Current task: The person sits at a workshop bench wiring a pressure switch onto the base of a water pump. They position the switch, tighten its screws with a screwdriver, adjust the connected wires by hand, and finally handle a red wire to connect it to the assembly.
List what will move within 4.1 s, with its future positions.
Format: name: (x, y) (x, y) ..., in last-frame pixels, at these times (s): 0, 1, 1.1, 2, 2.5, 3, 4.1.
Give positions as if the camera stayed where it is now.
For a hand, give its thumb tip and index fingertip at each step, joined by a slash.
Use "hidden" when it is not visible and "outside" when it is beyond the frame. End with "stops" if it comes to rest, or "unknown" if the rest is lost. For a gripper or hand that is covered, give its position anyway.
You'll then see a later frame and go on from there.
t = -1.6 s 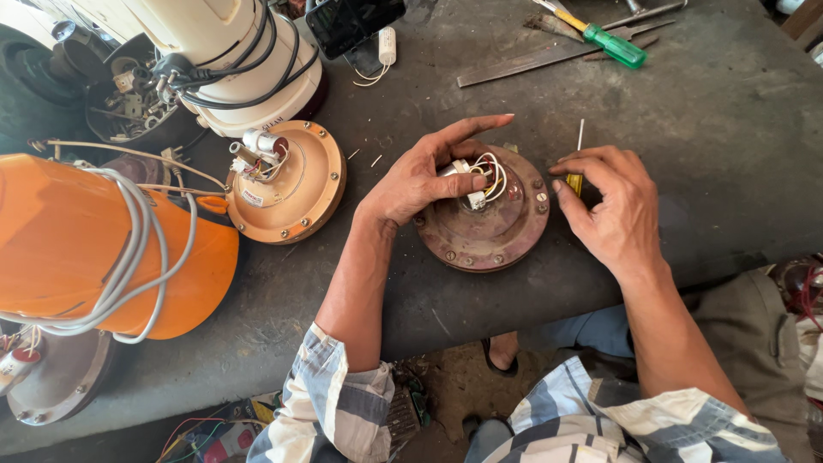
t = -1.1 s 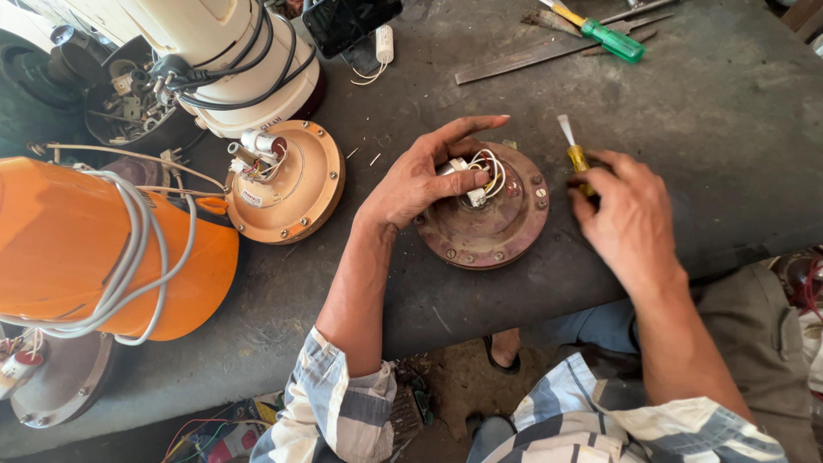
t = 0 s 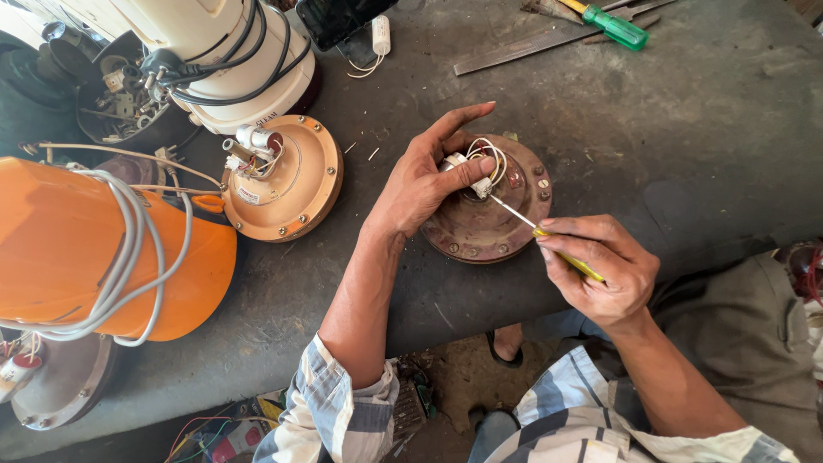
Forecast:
yellow-handled screwdriver: (547, 239) (529, 216) (528, 214) (526, 216) (534, 224) (515, 209) (511, 207)
left hand: (496, 166)/(490, 105) (494, 165)/(486, 104) (496, 162)/(487, 101) (495, 162)/(484, 100) (493, 163)/(482, 99) (481, 162)/(471, 100) (479, 160)/(468, 97)
right hand: (542, 241)/(547, 233) (529, 229)/(532, 213) (528, 228)/(530, 210) (515, 227)/(527, 210) (516, 226)/(526, 207) (511, 224)/(519, 207) (509, 216)/(502, 198)

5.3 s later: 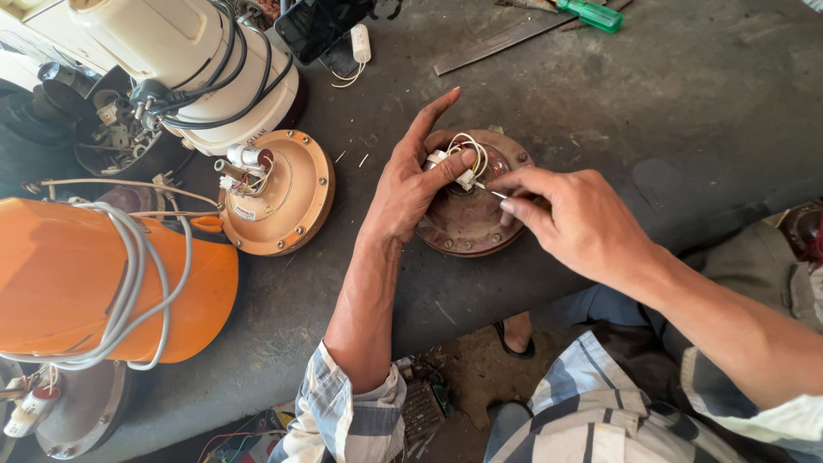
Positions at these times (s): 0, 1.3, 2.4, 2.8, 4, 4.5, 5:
yellow-handled screwdriver: (507, 199) (590, 144) (549, 221) stops
left hand: (476, 155)/(453, 90) (478, 154)/(469, 95) (449, 124)/(451, 88) (447, 121)/(447, 79) (446, 125)/(446, 81) (452, 127)/(453, 88) (511, 170)/(509, 97)
right hand: (503, 206)/(492, 186) (571, 155)/(567, 144) (493, 166)/(494, 146) (492, 155)/(487, 139) (499, 164)/(486, 130) (506, 175)/(508, 158) (525, 172)/(527, 158)

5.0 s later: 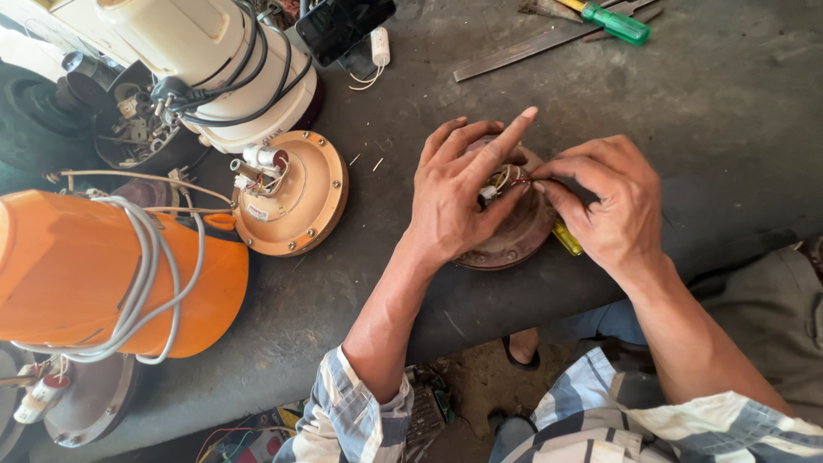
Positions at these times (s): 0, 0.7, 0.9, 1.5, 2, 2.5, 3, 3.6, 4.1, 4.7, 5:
left hand: (527, 181)/(529, 108) (518, 175)/(536, 109) (520, 179)/(533, 108) (517, 178)/(532, 106) (517, 177)/(534, 106) (515, 179)/(535, 108) (517, 178)/(534, 105) (512, 182)/(506, 89) (510, 184)/(502, 90) (490, 195)/(516, 100) (492, 163)/(499, 106)
right hand: (541, 183)/(544, 169) (561, 155)/(556, 165) (555, 173)/(564, 153) (539, 170)/(548, 162) (556, 165)/(557, 157) (539, 164)/(546, 160) (544, 169)/(545, 143) (532, 158)/(543, 148) (523, 177)/(539, 147) (522, 184)/(530, 175) (511, 200)/(524, 184)

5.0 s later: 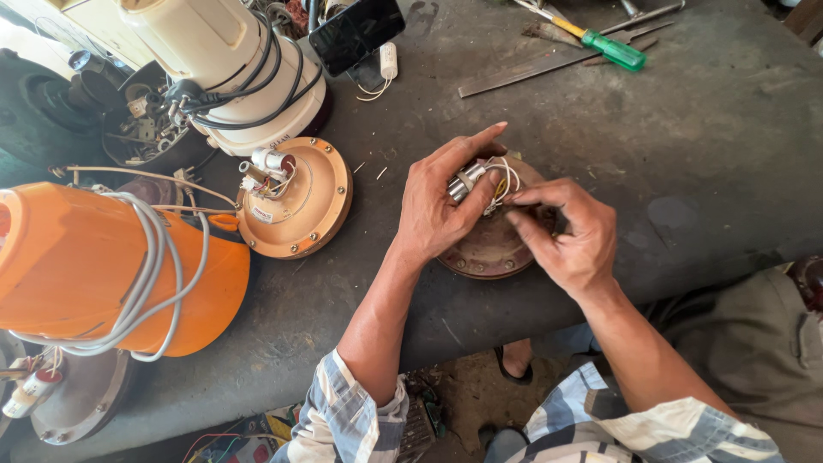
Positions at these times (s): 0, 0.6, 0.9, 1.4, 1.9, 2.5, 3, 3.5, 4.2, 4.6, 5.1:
yellow-handled screwdriver: hidden hidden hidden hidden hidden hidden hidden hidden (593, 212) (556, 217) (550, 211)
left hand: (493, 176)/(502, 122) (494, 181)/(505, 127) (494, 180)/(505, 129) (492, 183)/(502, 128) (490, 183)/(466, 114) (489, 174)/(475, 111) (490, 178)/(482, 119) (495, 181)/(486, 121) (489, 151)/(484, 121) (488, 148)/(483, 123) (492, 149)/(488, 130)
right hand: (510, 213)/(523, 198) (507, 217)/(528, 192) (514, 210)/(520, 187) (507, 215)/(531, 186) (512, 206)/(522, 175) (500, 203)/(500, 190) (500, 207)/(503, 199) (521, 197)/(523, 174) (603, 222)/(602, 198) (553, 223)/(569, 209) (546, 215)/(561, 203)

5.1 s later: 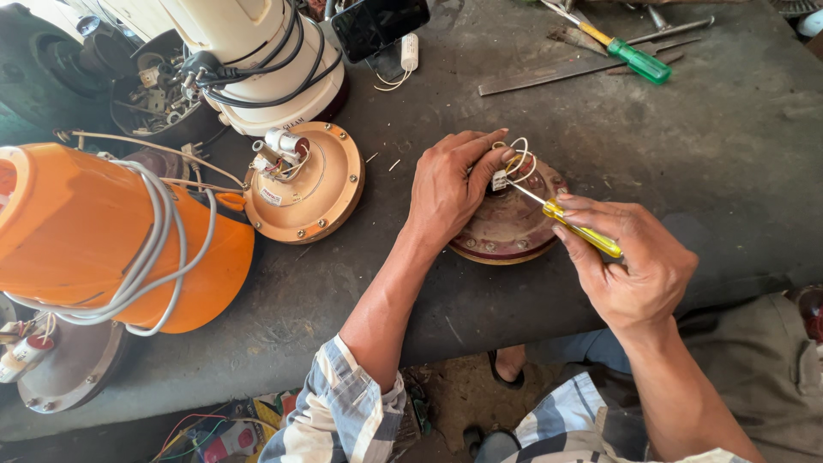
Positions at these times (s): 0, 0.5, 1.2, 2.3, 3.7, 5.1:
yellow-handled screwdriver: (563, 217) (533, 225) (548, 244) (553, 239) (553, 242) (573, 225)
left hand: (508, 151)/(505, 131) (508, 152)/(503, 130) (518, 164)/(511, 138) (519, 167)/(514, 142) (517, 167)/(512, 142) (518, 176)/(517, 148)
right hand: (557, 221)/(574, 210) (530, 248)/(537, 259) (522, 247)/(550, 270) (533, 252)/(556, 267) (537, 257)/(560, 266) (530, 216)/(547, 202)

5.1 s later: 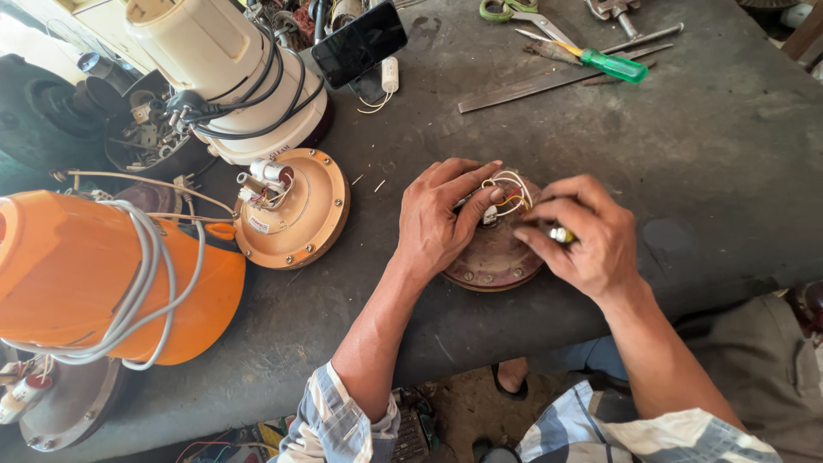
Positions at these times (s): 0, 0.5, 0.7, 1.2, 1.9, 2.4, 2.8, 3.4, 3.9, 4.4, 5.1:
yellow-handled screwdriver: (561, 234) (575, 213) (579, 206) (574, 207) (541, 240) (537, 236) (532, 242) stops
round reddish-brown motor base with wired switch assembly: (494, 234) (494, 237) (493, 237) (493, 237) (485, 237) (479, 236) stops
left hand: (501, 190)/(499, 162) (506, 197)/(504, 154) (501, 203)/(502, 141) (492, 204)/(499, 138) (483, 203)/(494, 139) (482, 204)/(477, 134) stops
right hand: (518, 228)/(534, 213) (530, 200)/(538, 170) (530, 197)/(535, 171) (526, 205)/(529, 177) (499, 225)/(503, 211) (496, 224)/(501, 211) (490, 229)/(493, 213) (486, 230)/(489, 214) (484, 228)/(486, 214) (484, 229)/(485, 210) (489, 223)/(493, 211)

